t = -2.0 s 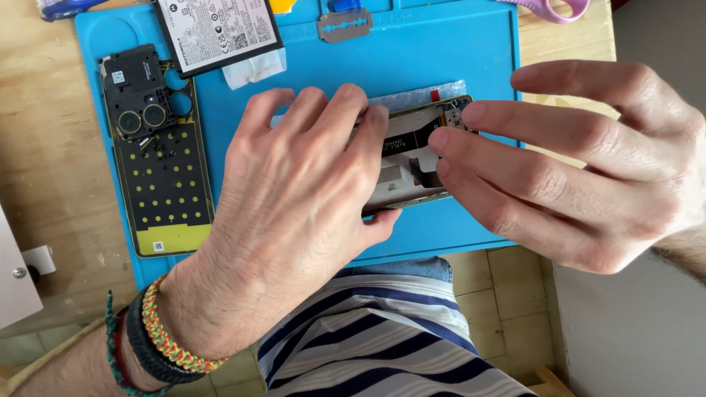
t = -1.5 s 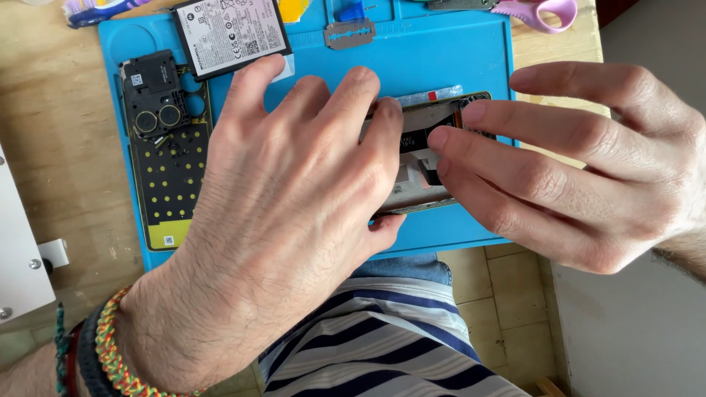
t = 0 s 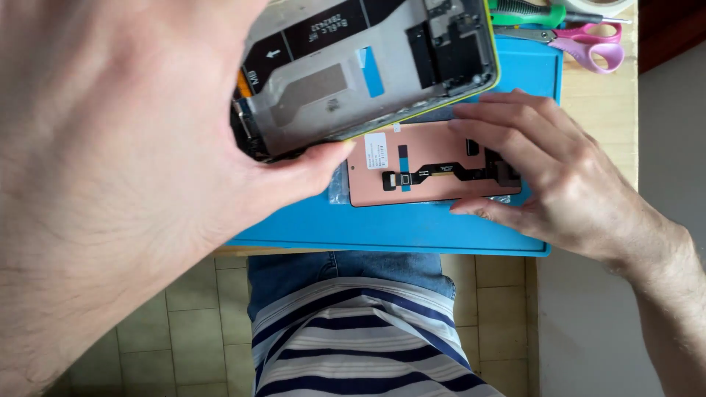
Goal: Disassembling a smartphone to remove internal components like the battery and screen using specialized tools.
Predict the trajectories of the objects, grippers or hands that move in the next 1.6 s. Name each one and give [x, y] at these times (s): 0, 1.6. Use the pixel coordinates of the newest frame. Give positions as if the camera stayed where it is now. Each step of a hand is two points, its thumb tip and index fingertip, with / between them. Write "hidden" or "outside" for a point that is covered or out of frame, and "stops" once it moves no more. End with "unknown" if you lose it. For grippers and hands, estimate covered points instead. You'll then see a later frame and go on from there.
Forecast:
opened smartphone chassis with yellow-green rim: [320, 66] [360, 206]
copper-backed screen panel with flex cable: [434, 163] [583, 90]
left hand: [406, 196]/[363, 99] [329, 264]/[301, 205]
right hand: [456, 215]/[460, 122] [581, 156]/[609, 31]

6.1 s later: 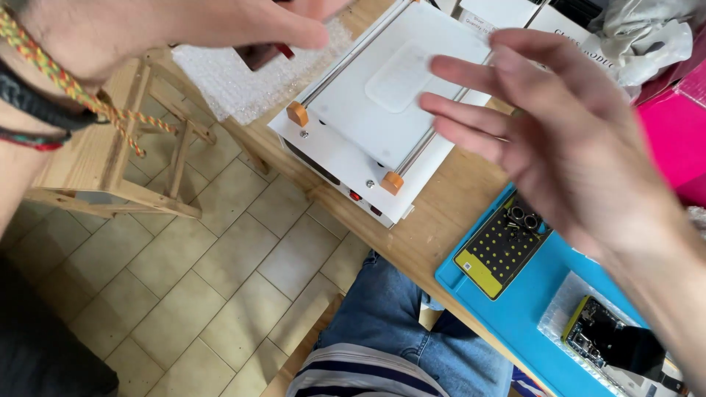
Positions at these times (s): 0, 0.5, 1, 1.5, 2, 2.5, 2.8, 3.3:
opened smartphone chassis with yellow-green rim: [629, 353] [629, 353] [629, 353] [629, 353] [645, 369] [642, 358] [638, 355] [633, 355]

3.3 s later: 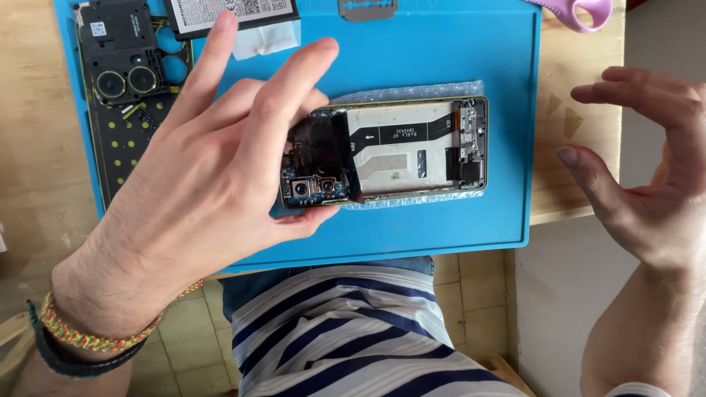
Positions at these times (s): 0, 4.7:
opened smartphone chassis with yellow-green rim: [384, 151] [327, 190]
left hand: [340, 206]/[319, 46] [292, 270]/[291, 286]
right hand: [567, 142]/[612, 94] [612, 191]/[570, 163]

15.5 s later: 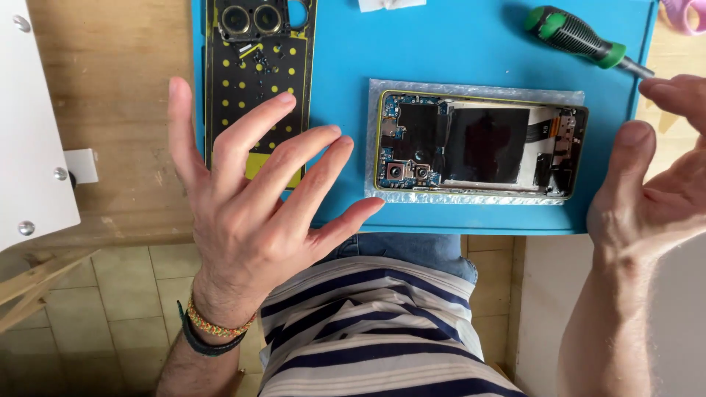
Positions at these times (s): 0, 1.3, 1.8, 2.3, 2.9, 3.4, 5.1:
opened smartphone chassis with yellow-green rim: [481, 144] [481, 144] [481, 144] [481, 144] [477, 147] [534, 126] [482, 137]
left hand: [392, 198]/[341, 151] [377, 183]/[337, 162] [380, 181]/[348, 149] [400, 197]/[357, 146] [417, 221]/[422, 48] [370, 213]/[345, 58] [392, 180]/[391, 153]
right hand: [645, 121]/[655, 93] [665, 117]/[644, 133] [647, 110]/[628, 113] [575, 179]/[620, 118] [478, 188]/[522, 91] [534, 200]/[609, 74] unknown

